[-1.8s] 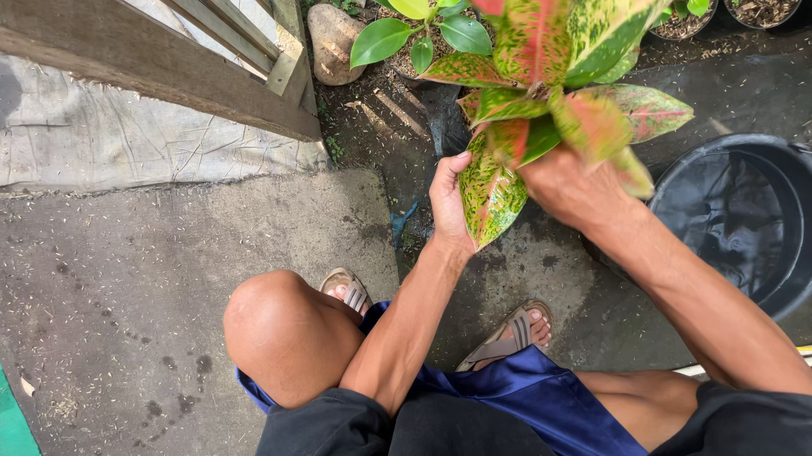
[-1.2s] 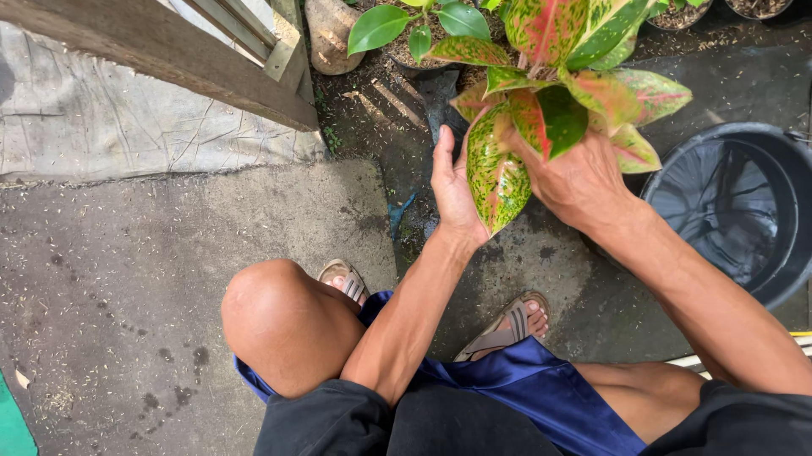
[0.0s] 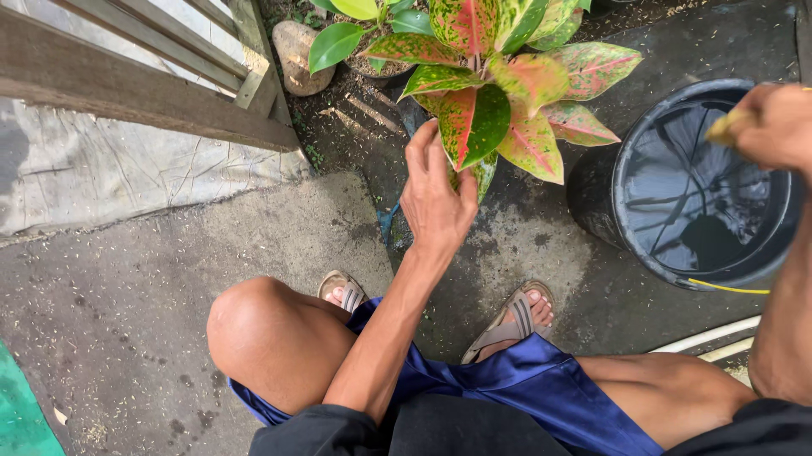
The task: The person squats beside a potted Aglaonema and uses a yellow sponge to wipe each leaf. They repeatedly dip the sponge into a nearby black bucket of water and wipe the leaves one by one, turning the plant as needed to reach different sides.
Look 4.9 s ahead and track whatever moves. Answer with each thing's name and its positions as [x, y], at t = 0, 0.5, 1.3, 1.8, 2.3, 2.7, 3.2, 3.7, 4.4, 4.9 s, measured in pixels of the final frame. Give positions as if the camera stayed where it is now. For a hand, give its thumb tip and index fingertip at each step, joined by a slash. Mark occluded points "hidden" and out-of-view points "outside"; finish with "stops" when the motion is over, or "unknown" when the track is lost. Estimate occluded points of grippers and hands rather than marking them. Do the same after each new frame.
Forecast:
yellow sponge: [727, 127] [696, 149] [508, 239] [503, 87] [485, 103] [493, 83] [475, 115] [474, 123] [492, 88] [445, 112]
left hand: [460, 170]/[443, 128] [470, 173]/[482, 142] [488, 145]/[490, 120] [471, 80]/[477, 95] [444, 81]/[456, 95] [448, 83]/[458, 96] [449, 75]/[467, 81] [445, 72]/[468, 78] [454, 88]/[470, 95] [455, 76]/[469, 91]
right hand: [726, 130]/[730, 120] [703, 134]/[680, 132] [509, 234]/[513, 234] [494, 111]/[514, 85] [488, 106]/[494, 92] [496, 90]/[500, 74] [482, 112]/[488, 103] [480, 113]/[481, 107] [497, 88]/[498, 77] [453, 126]/[454, 102]

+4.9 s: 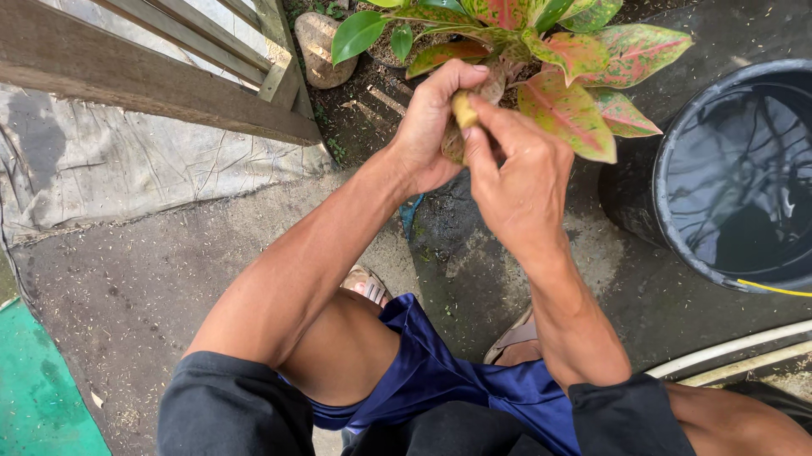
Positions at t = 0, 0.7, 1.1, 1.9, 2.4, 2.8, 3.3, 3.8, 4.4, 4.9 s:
yellow sponge: [464, 111] [481, 114] [511, 171] [775, 182] [494, 163] [476, 153] hidden hidden [468, 176] [451, 249]
left hand: [477, 69]/[492, 86] [469, 82]/[494, 91] [486, 100]/[505, 105] [505, 153]/[517, 111] [474, 174]/[438, 119] [457, 153]/[470, 136] [440, 146]/[469, 141] [440, 151]/[472, 138] [427, 138]/[474, 124] [439, 141]/[466, 127]
right hand: [473, 127]/[474, 101] [482, 123]/[481, 103] [534, 181]/[526, 163] [771, 181]/[735, 167] [515, 168]/[482, 154] [497, 156]/[492, 148] [492, 157]/[487, 150] [505, 123]/[509, 100] [485, 194]/[458, 178] [484, 265]/[452, 245]

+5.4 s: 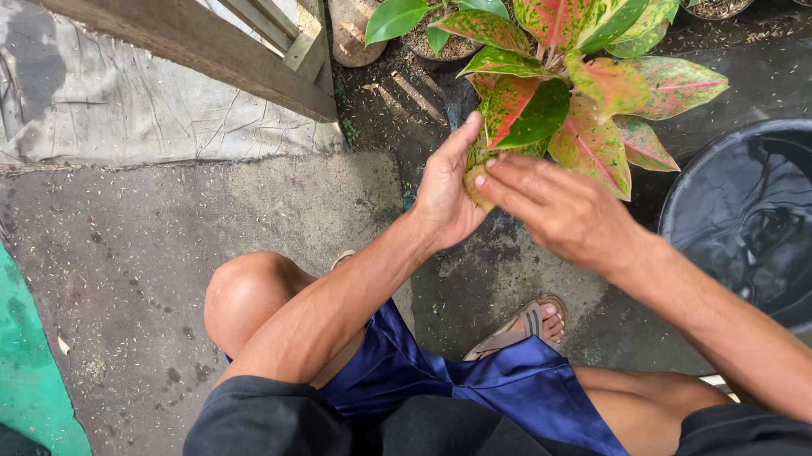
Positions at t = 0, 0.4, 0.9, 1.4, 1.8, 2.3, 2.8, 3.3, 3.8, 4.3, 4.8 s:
yellow sponge: [478, 187] [495, 181] [515, 173] [592, 197] [610, 156] [576, 157] [556, 121] [554, 113] [549, 101] [542, 101] [528, 125]
left hand: [473, 119]/[517, 118] [501, 157]/[514, 131] [492, 127]/[502, 108] [511, 174]/[551, 141] [543, 188]/[554, 114] [539, 100]/[537, 99] [511, 90]/[519, 106] [510, 89]/[524, 100] [505, 84]/[528, 95] [492, 69]/[529, 75] [489, 79]/[531, 74]
right hand: [528, 206]/[493, 180] [558, 105]/[547, 88] [544, 193]/[526, 163] [619, 221]/[610, 190] [628, 172]/[637, 150] [584, 178]/[601, 165] [571, 131]/[581, 138] [565, 119]/[574, 143] [550, 118]/[558, 106] [544, 123]/[544, 118] [544, 137]/[543, 123]

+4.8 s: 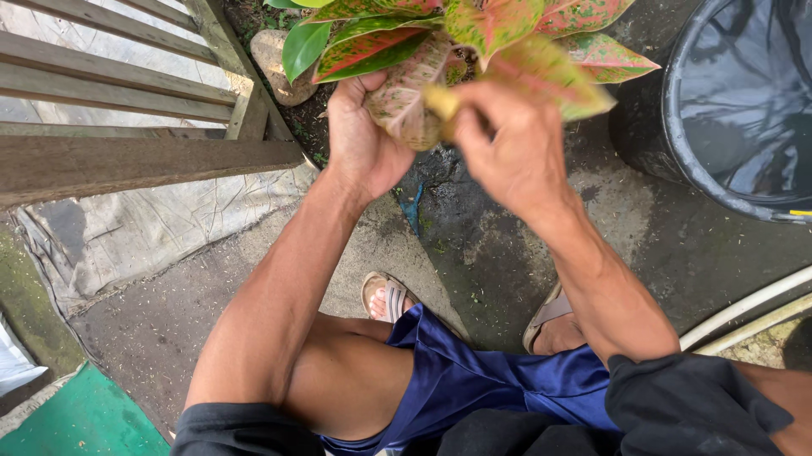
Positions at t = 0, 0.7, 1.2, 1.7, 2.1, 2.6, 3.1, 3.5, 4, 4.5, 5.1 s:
yellow sponge: [440, 103] [439, 76] [395, 131] [387, 155] [368, 192] [665, 34] outside outside [768, 100] [525, 153] hidden
left hand: [380, 67]/[427, 38] [410, 85]/[442, 55] [405, 84]/[427, 85] [388, 78]/[424, 76] [398, 86]/[427, 90] [453, 145]/[478, 75] [511, 231]/[534, 181] [587, 248]/[577, 204] [559, 107]/[557, 80] [491, 146]/[492, 134] [488, 161]/[473, 132]
right hand: [463, 108]/[456, 93] [456, 77]/[452, 62] [417, 144]/[408, 119] [411, 173]/[396, 144] [395, 205]/[378, 177] unknown

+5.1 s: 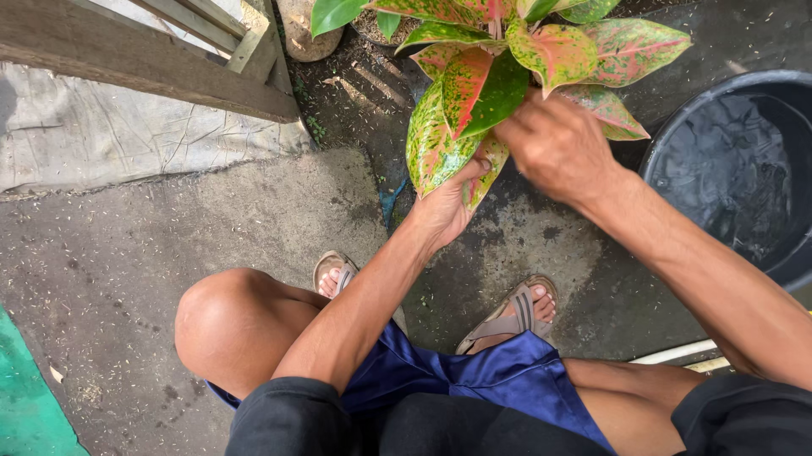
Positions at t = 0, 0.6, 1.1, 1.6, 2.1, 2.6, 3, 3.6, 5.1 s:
yellow sponge: hidden hidden [463, 183] [489, 196] [518, 209] hidden hidden hidden hidden
left hand: [487, 168]/[480, 140] [478, 160]/[481, 131] [433, 129]/[487, 105] [433, 124]/[489, 100] [487, 141]/[479, 104] [526, 169]/[516, 130] [493, 150]/[489, 132] [461, 129]/[468, 117] [468, 136]/[490, 125]
right hand: [508, 139]/[499, 127] [508, 147]/[506, 137] [513, 187]/[468, 162] [517, 205]/[481, 167] [543, 218]/[519, 203] [626, 167]/[629, 165] [574, 137]/[562, 122] [524, 121]/[529, 122] [524, 136]/[524, 138]

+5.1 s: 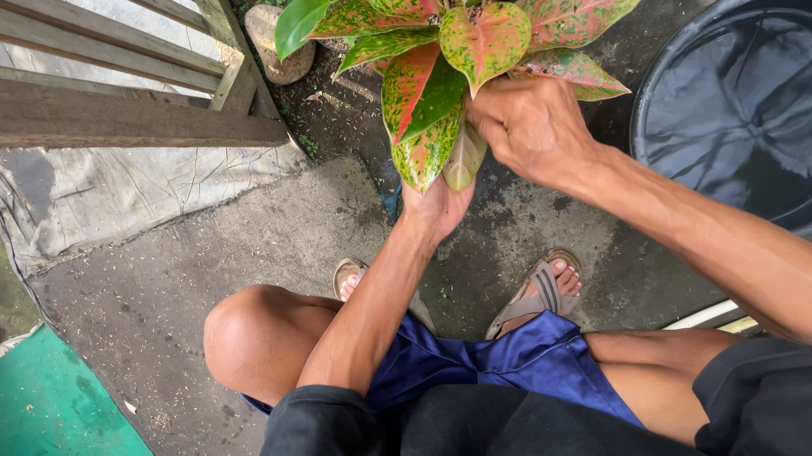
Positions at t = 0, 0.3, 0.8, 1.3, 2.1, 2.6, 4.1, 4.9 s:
yellow sponge: hidden [455, 177] [516, 195] [519, 177] [522, 158] [514, 185] [457, 186] hidden
potted Aglaonema plant: [459, 53] [459, 53] [459, 53] [468, 39] [463, 60] [473, 63] [461, 85] [461, 85]
left hand: [432, 128]/[453, 111] [431, 129]/[452, 118] [461, 138]/[465, 120] [396, 141]/[400, 126] [410, 65]/[439, 77] [393, 47]/[411, 63] [423, 144]/[450, 126] [396, 146]/[430, 124]
right hand: [483, 118]/[484, 119] [478, 177]/[463, 165] [532, 199]/[515, 188] [549, 113]/[559, 99] [495, 131]/[497, 109] [479, 171]/[484, 153] [480, 183]/[466, 174] [472, 175]/[460, 167]

